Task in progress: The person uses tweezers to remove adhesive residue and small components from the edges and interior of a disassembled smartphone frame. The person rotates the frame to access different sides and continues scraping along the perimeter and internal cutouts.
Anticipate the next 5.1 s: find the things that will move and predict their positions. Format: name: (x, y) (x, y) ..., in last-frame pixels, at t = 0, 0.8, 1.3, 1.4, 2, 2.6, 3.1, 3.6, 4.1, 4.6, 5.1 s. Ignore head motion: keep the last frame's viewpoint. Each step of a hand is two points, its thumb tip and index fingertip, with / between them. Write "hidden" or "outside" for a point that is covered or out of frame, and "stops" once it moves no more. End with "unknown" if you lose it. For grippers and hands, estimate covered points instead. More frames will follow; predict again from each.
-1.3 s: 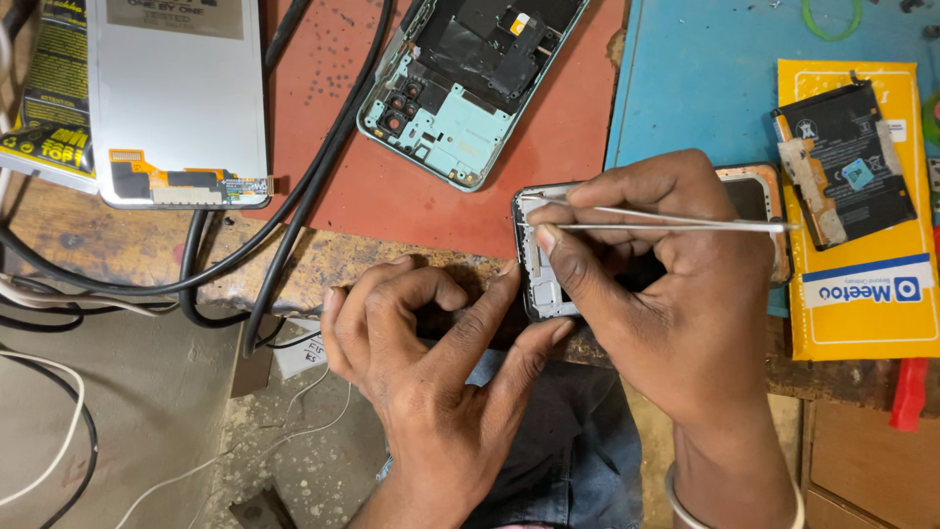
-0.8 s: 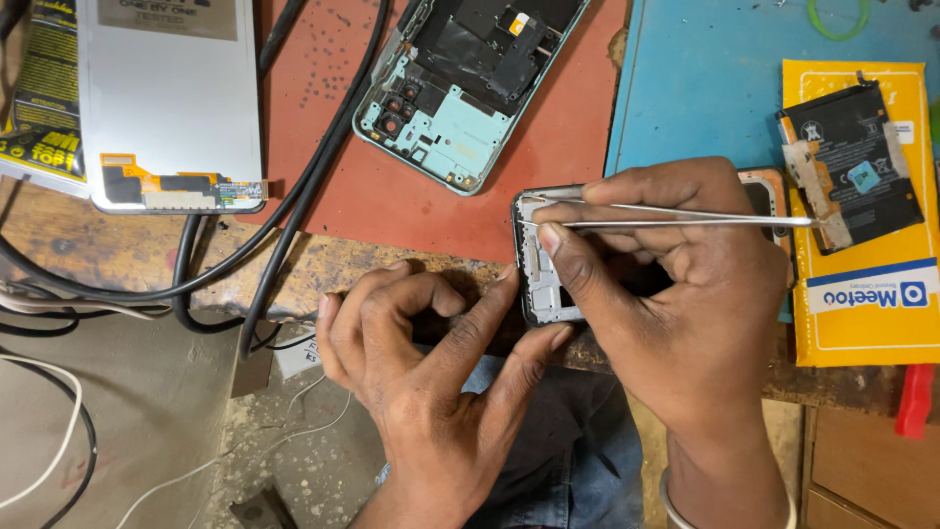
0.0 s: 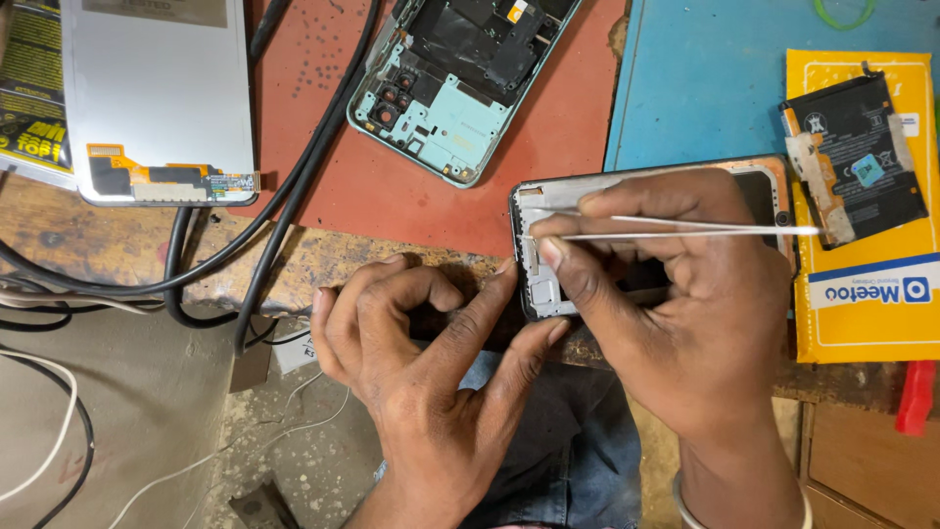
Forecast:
metal tweezers: (676, 229) (675, 225) (669, 221) (667, 219) (670, 224) (673, 248) (675, 297) (655, 269) (661, 273) (656, 295) (679, 308)
left hand: (556, 336)/(507, 271) (556, 337)/(503, 275) (556, 335)/(506, 273) (557, 334)/(505, 272) (555, 333)/(505, 271) (554, 334)/(505, 273) (552, 336)/(506, 278) (546, 337)/(513, 304) (547, 333)/(511, 299) (548, 334)/(510, 300) (546, 338)/(509, 307)
right hand: (561, 251)/(608, 202) (573, 229)/(614, 187) (569, 225)/(610, 183) (566, 225)/(611, 183) (565, 236)/(614, 194) (568, 256)/(613, 214) (570, 295)/(607, 251) (558, 275)/(596, 233) (562, 287)/(597, 250) (557, 284)/(586, 254) (572, 311)/(604, 270)

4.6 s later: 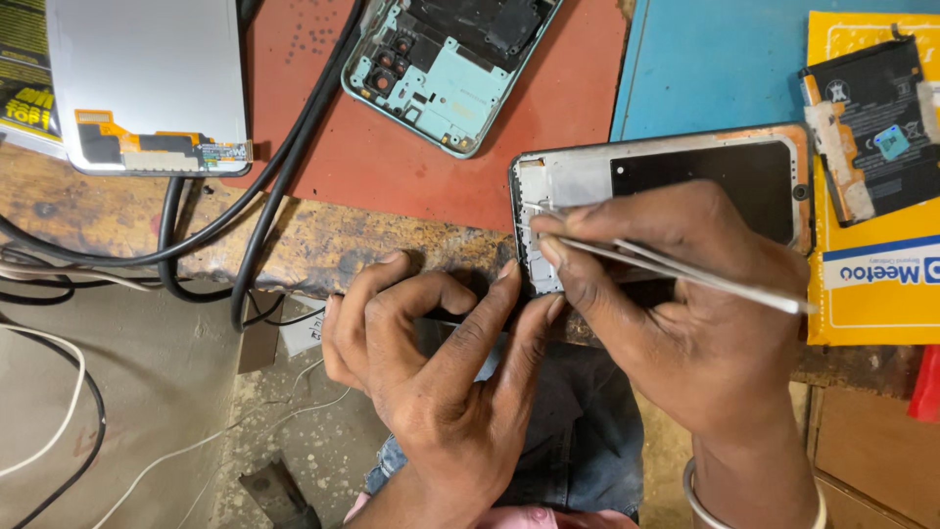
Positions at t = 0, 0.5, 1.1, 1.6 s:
metal tweezers: (670, 266) (694, 281) (686, 281) (694, 284)
left hand: (553, 308)/(514, 272) (551, 313)/(513, 280) (546, 315)/(513, 293) (542, 319)/(509, 301)
right hand: (564, 255)/(595, 222) (579, 284)/(614, 240) (576, 308)/(605, 254) (583, 311)/(601, 261)

